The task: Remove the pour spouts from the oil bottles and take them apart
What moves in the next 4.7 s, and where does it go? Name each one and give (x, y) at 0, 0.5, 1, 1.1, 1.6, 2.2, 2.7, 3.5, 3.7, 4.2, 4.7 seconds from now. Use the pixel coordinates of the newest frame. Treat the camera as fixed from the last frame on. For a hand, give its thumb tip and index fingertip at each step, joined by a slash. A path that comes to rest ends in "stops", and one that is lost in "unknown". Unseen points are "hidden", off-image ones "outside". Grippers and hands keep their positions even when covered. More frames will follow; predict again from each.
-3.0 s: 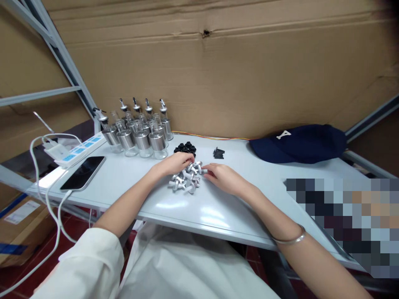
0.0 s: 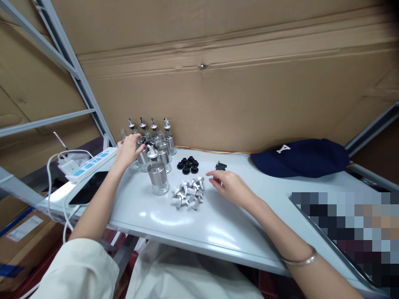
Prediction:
glass oil bottle with steel sleeve: (158, 176) (158, 176) (158, 176) (158, 176) (159, 178) (177, 219) (209, 229) (213, 230) (211, 229) (210, 230) (211, 223)
silver pour spout: (152, 153) (152, 153) (152, 153) (152, 153) (154, 154) (170, 189) (212, 196) (209, 197) (209, 196) (210, 192) (211, 189)
black spout lever: (150, 144) (150, 144) (150, 144) (150, 144) (152, 146) (171, 179) (221, 195) (210, 188) (210, 187) (210, 188) (211, 171)
glass oil bottle with steel sleeve: (132, 155) (127, 154) (120, 153) stops
left hand: (142, 145)/(141, 138) (137, 140)/(131, 132) (152, 146)/(155, 139) (149, 146)/(151, 138) (157, 152)/(159, 152) (171, 195)/(178, 185) (212, 208)/(217, 195) (215, 208)/(219, 194) (214, 207)/(219, 197) (219, 211)/(218, 208) (214, 207)/(217, 201)
right hand: (213, 179)/(206, 177) (212, 179)/(206, 178) (211, 181)/(205, 179) (211, 181)/(205, 180) (211, 180)/(205, 178) (217, 172)/(210, 172) (210, 179)/(230, 193) (203, 184)/(223, 199) (205, 183)/(224, 198) (207, 182)/(223, 198) (193, 176)/(221, 184)

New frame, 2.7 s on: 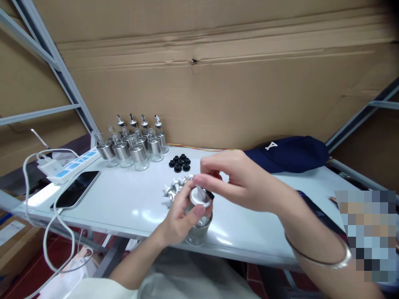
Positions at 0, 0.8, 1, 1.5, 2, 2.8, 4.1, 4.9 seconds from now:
glass oil bottle with steel sleeve: (198, 228) (202, 229) (200, 228) (199, 229) (199, 222) (202, 223) (145, 159) (152, 156)
silver pour spout: (200, 195) (198, 196) (198, 195) (198, 191) (199, 188) (204, 172) (201, 151) (192, 161)
black ribbed spout stopper: hidden hidden hidden hidden (199, 197) (205, 178) (198, 155) (187, 165)
black spout lever: (209, 194) (198, 187) (199, 186) (198, 187) (199, 170) hidden hidden hidden
left hand: (200, 207)/(205, 194) (203, 207)/(207, 193) (201, 206)/(208, 195) (206, 210)/(207, 207) (201, 206)/(206, 199) (206, 213)/(210, 195) (152, 139)/(155, 137) (195, 169)/(197, 159)
right hand: (196, 179)/(217, 191) (191, 183)/(211, 198) (193, 182)/(212, 197) (195, 181)/(210, 197) (180, 176)/(209, 182) (184, 161)/(203, 174) (192, 137)/(210, 152) (215, 160)/(218, 170)

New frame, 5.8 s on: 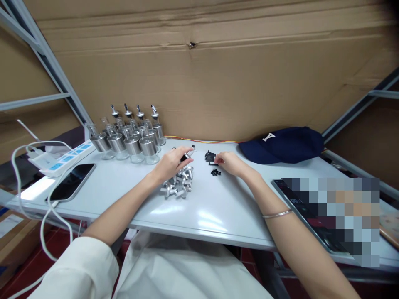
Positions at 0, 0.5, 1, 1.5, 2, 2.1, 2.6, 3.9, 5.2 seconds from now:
silver pour spout: (189, 153) (190, 153) (194, 160) (195, 158) (197, 160) (197, 160) (198, 157) (195, 159) (198, 161)
black ribbed spout stopper: (183, 158) (185, 158) (188, 162) (188, 161) (192, 162) (191, 162) (191, 164) (191, 170) (194, 173)
small black spout cap: (193, 147) (194, 148) (201, 157) (201, 156) hidden hidden hidden hidden (217, 170)
left hand: (192, 160)/(192, 151) (193, 162)/(193, 155) (195, 168)/(195, 160) (194, 165)/(196, 157) (196, 168)/(198, 158) (196, 168)/(198, 158) (196, 167)/(199, 159) (198, 172)/(199, 167) (202, 176)/(200, 169)
right hand: (222, 163)/(214, 164) (219, 162)/(213, 164) (216, 163)/(213, 167) (200, 160)/(197, 158) (201, 161)/(203, 163) (201, 161)/(203, 163) (203, 157)/(201, 162) (203, 158)/(196, 159) (225, 169)/(216, 171)

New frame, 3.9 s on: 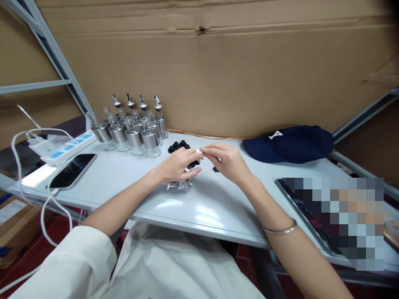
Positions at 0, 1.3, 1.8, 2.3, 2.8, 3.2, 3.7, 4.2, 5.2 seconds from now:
silver pour spout: (198, 153) (201, 156) (202, 156) (201, 156) (202, 164) (203, 158) (204, 158) (202, 153) (205, 158)
black ribbed spout stopper: (193, 164) (199, 168) (199, 168) (198, 168) (198, 168) (198, 158) (199, 157) (194, 153) (195, 158)
left hand: (201, 167)/(201, 162) (205, 171)/(203, 163) (204, 172)/(203, 163) (204, 172)/(203, 164) (201, 173)/(198, 162) (200, 163)/(198, 157) (198, 162)/(199, 155) (197, 154)/(195, 153) (202, 156)/(193, 165)
right hand: (206, 152)/(199, 154) (227, 166)/(218, 167) (229, 168)/(214, 168) (227, 166)/(213, 167) (204, 158)/(207, 164) (205, 158)/(212, 167) (205, 158)/(206, 167) (203, 156)/(200, 159) (208, 162)/(206, 164)

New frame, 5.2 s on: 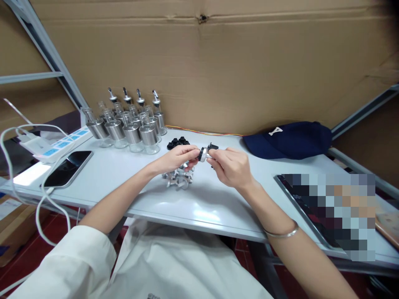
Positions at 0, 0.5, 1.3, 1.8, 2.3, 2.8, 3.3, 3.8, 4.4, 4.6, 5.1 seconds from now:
silver pour spout: (206, 154) (209, 152) (214, 149) (214, 143) (211, 140) (200, 166) (195, 172) (193, 172) hidden hidden hidden
black ribbed spout stopper: (200, 154) (202, 152) (189, 137) (173, 143) (174, 143) (168, 150) stops
left hand: (203, 153)/(194, 162) (202, 155)/(202, 155) (184, 141)/(191, 132) (168, 144)/(173, 142) (165, 149)/(171, 150) (170, 149)/(176, 145) (190, 161)/(191, 160) (188, 154)/(187, 154) (178, 184)/(192, 156) (182, 168)/(186, 149) (163, 124)/(164, 122)
right hand: (209, 158)/(207, 161) (211, 151)/(212, 162) (216, 145)/(220, 157) (219, 140)/(217, 152) (214, 142)/(211, 149) (201, 168)/(207, 169) (201, 175)/(198, 179) (202, 175)/(201, 178) (199, 178)/(191, 165) (199, 178)/(192, 161) (201, 176)/(193, 160)

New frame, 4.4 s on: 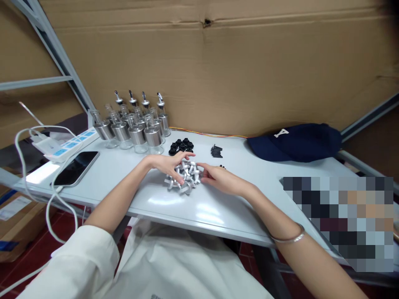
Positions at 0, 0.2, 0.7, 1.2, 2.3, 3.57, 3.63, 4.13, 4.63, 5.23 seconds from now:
glass oil bottle with pour spout: (164, 122) (164, 122) (164, 122) (164, 122) (151, 125) (152, 138) stops
glass oil bottle with pour spout: (138, 116) (138, 116) (138, 116) (138, 116) (96, 82) (136, 135) stops
glass oil bottle with pour spout: (124, 115) (124, 115) (124, 115) (124, 115) (124, 115) (124, 115) (124, 115) (123, 117) (50, 86) (101, 132)
left hand: (182, 184)/(195, 157) (186, 169)/(190, 150) (168, 126)/(168, 123) (144, 98)/(137, 86) (93, 44)/(92, 49) (110, 88)/(103, 82) (114, 88)/(104, 78) (121, 88)/(118, 87) (30, 50)/(12, 35) (101, 110)/(94, 103)
right hand: (203, 179)/(194, 166) (202, 180)/(196, 163) (205, 178)/(196, 162) (184, 122)/(179, 114) (149, 97)/(148, 88) (156, 110)/(159, 100) (159, 106)/(161, 97) (175, 102)/(175, 98) (173, 102)/(173, 94) (166, 109)/(166, 101)

